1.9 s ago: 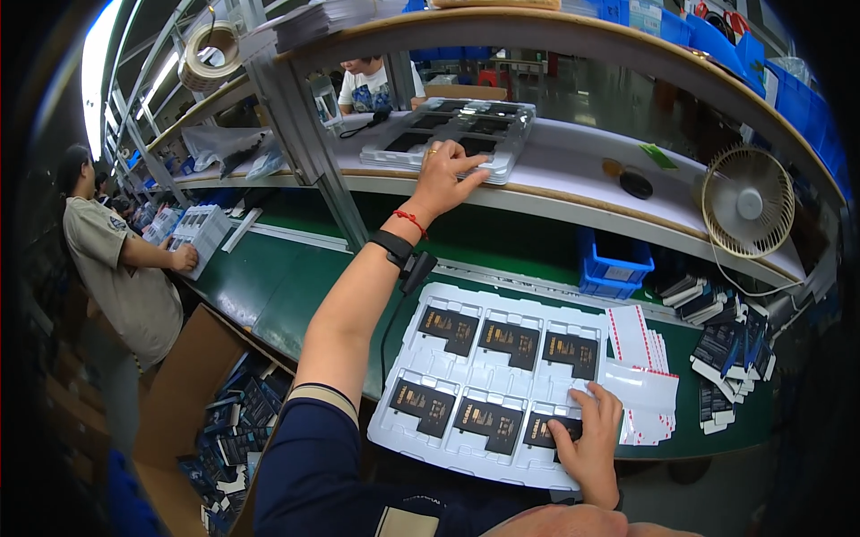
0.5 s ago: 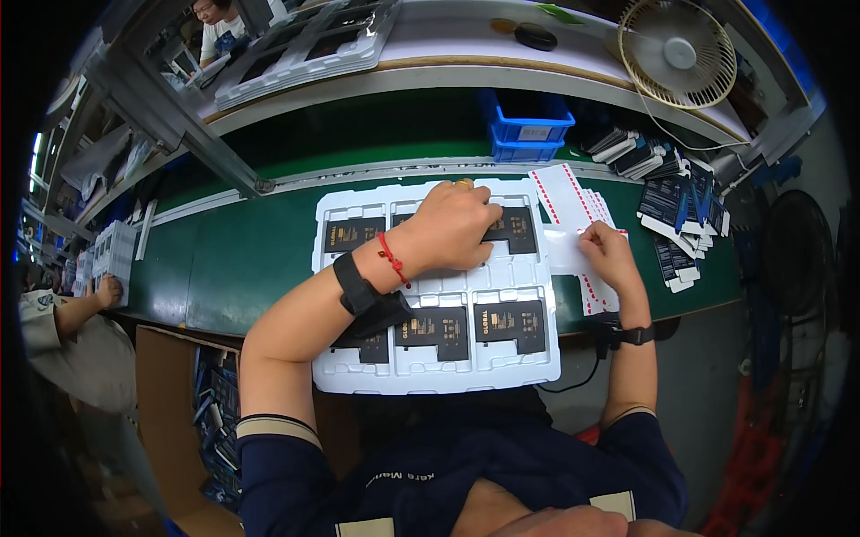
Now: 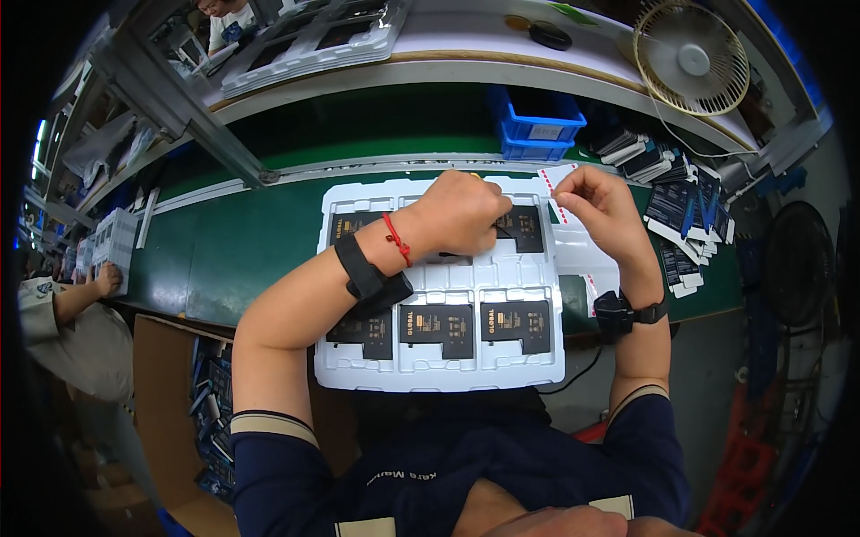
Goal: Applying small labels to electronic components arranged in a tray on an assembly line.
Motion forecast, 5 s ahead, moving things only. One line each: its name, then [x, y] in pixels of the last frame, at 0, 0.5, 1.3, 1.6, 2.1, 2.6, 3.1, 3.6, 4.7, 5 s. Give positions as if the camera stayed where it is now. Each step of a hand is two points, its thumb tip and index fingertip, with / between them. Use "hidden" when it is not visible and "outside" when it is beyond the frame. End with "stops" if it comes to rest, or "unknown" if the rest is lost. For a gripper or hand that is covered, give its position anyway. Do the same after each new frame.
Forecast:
black L-shaped battery: [520, 226] [524, 220] [500, 209] [497, 197] [512, 198] [514, 198] [524, 206] [511, 226] stops
small red-tipped label: [554, 196] [542, 189] [501, 191] [500, 184] [507, 185] [507, 181] hidden hidden [497, 227] [497, 227]
left hand: [486, 227]/[487, 216] [495, 228]/[489, 222] [488, 209]/[482, 211] [485, 205]/[480, 204] [502, 207]/[491, 204] [503, 207]/[491, 205] [507, 219]/[495, 216] [476, 277]/[494, 234] [397, 295]/[404, 219] [353, 281]/[351, 264]
right hand: [559, 198]/[561, 198] [544, 194]/[547, 193] [500, 200]/[491, 176] [498, 195]/[486, 169] [523, 196]/[525, 192] [523, 198]/[525, 192] [535, 210]/[532, 199] [549, 262]/[545, 237] [533, 276]/[528, 248] [532, 274]/[529, 250]

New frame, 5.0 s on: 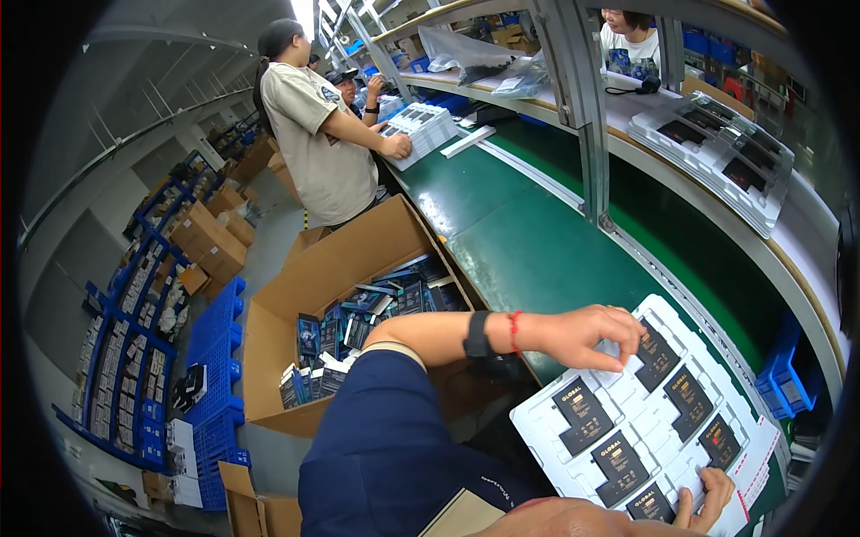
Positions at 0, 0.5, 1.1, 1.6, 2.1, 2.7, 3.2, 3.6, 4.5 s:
black L-shaped battery: [688, 399] [688, 399] [688, 399] [688, 399] [686, 399] [691, 400] [705, 386] [703, 383] [697, 372]
small red-tipped label: hidden hidden hidden hidden [734, 484] [744, 494] [715, 371] [701, 373] [700, 368]
left hand: [612, 378]/[623, 365] [552, 437]/[580, 404] [554, 437]/[585, 402] [588, 393]/[621, 369] [651, 392]/[679, 386] [672, 387]/[685, 382] [689, 368]/[689, 364] stops
right hand: [688, 489]/[705, 471] [689, 486]/[706, 467] [689, 493]/[704, 476] [733, 520]/[743, 514] [727, 493]/[736, 485] [747, 499]/[746, 501] [728, 367]/[732, 360] [707, 365]/[713, 344] [706, 373]/[708, 372]

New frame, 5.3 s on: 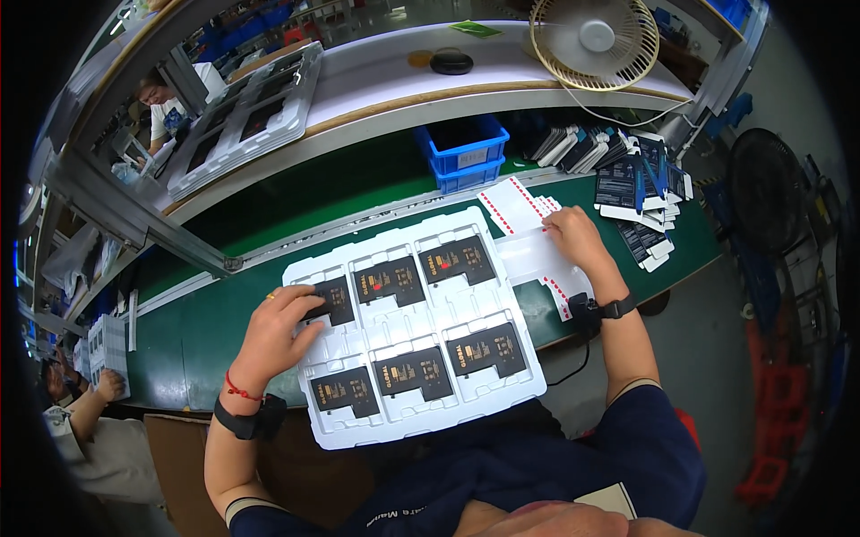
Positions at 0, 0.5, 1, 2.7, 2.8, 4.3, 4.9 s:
black L-shaped battery: [331, 302] [327, 300] [333, 301] [299, 295] [300, 293] [323, 303] [327, 304]
small red-tipped label: [544, 224] [554, 232] [469, 213] [297, 290] [298, 288] [313, 306] [318, 309]
left hand: [320, 326]/[319, 302] [308, 337]/[318, 313] [323, 316]/[326, 298] [303, 298]/[301, 290] [304, 298]/[302, 290] [314, 328]/[306, 312] [141, 373]/[130, 361]
right hand: [550, 230]/[545, 223] [559, 236]/[564, 236] [480, 220]/[485, 215] [309, 286]/[312, 282] [312, 286]/[314, 283] [559, 223]/[564, 223] [528, 316]/[527, 312]

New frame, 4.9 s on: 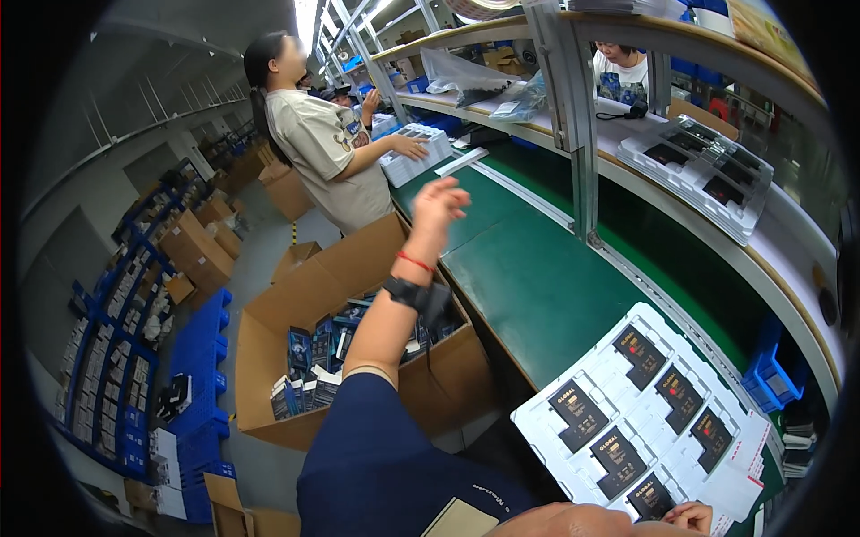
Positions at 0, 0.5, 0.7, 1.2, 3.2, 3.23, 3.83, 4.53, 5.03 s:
black L-shaped battery: [578, 413] [578, 413] [578, 413] [578, 413] [578, 413] [578, 413] [582, 418] [587, 393] [595, 393]
small red-tipped label: hidden hidden hidden hidden hidden hidden [660, 505] [649, 400] [607, 378]
left hand: [458, 200]/[458, 183] [559, 397]/[582, 352] [564, 417]/[591, 372] [565, 413]/[591, 371] [431, 211]/[429, 185] [447, 223]/[447, 199] [559, 418]/[589, 405] [577, 391]/[578, 385] [582, 383]/[583, 379]
right hand: [681, 516]/[685, 513] [666, 506]/[673, 505] [661, 511]/[668, 509] [664, 510]/[671, 509] [672, 510]/[678, 509] [670, 511]/[677, 508] [669, 497]/[676, 495] [641, 408]/[654, 380] [603, 382]/[611, 363]

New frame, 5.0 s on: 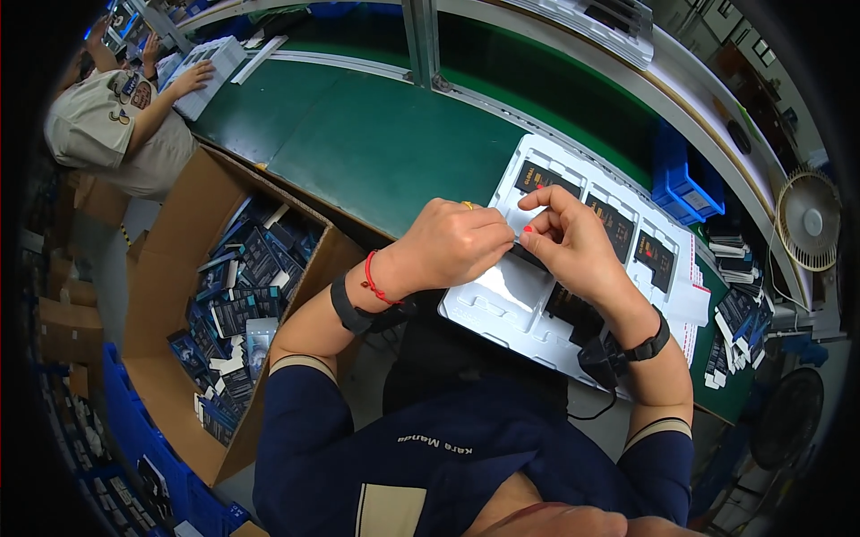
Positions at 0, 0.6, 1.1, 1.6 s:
black L-shaped battery: [521, 251] [521, 250] [495, 245] [508, 275]
small red-tipped label: [527, 230] [529, 233] [512, 252] [496, 269]
left hand: [500, 245]/[501, 240] [502, 245]/[500, 241] [490, 248]/[495, 241] [477, 287]/[492, 268]
right hand: [526, 236]/[525, 212] [525, 242]/[530, 213] [507, 256]/[513, 256] [662, 254]/[674, 239]

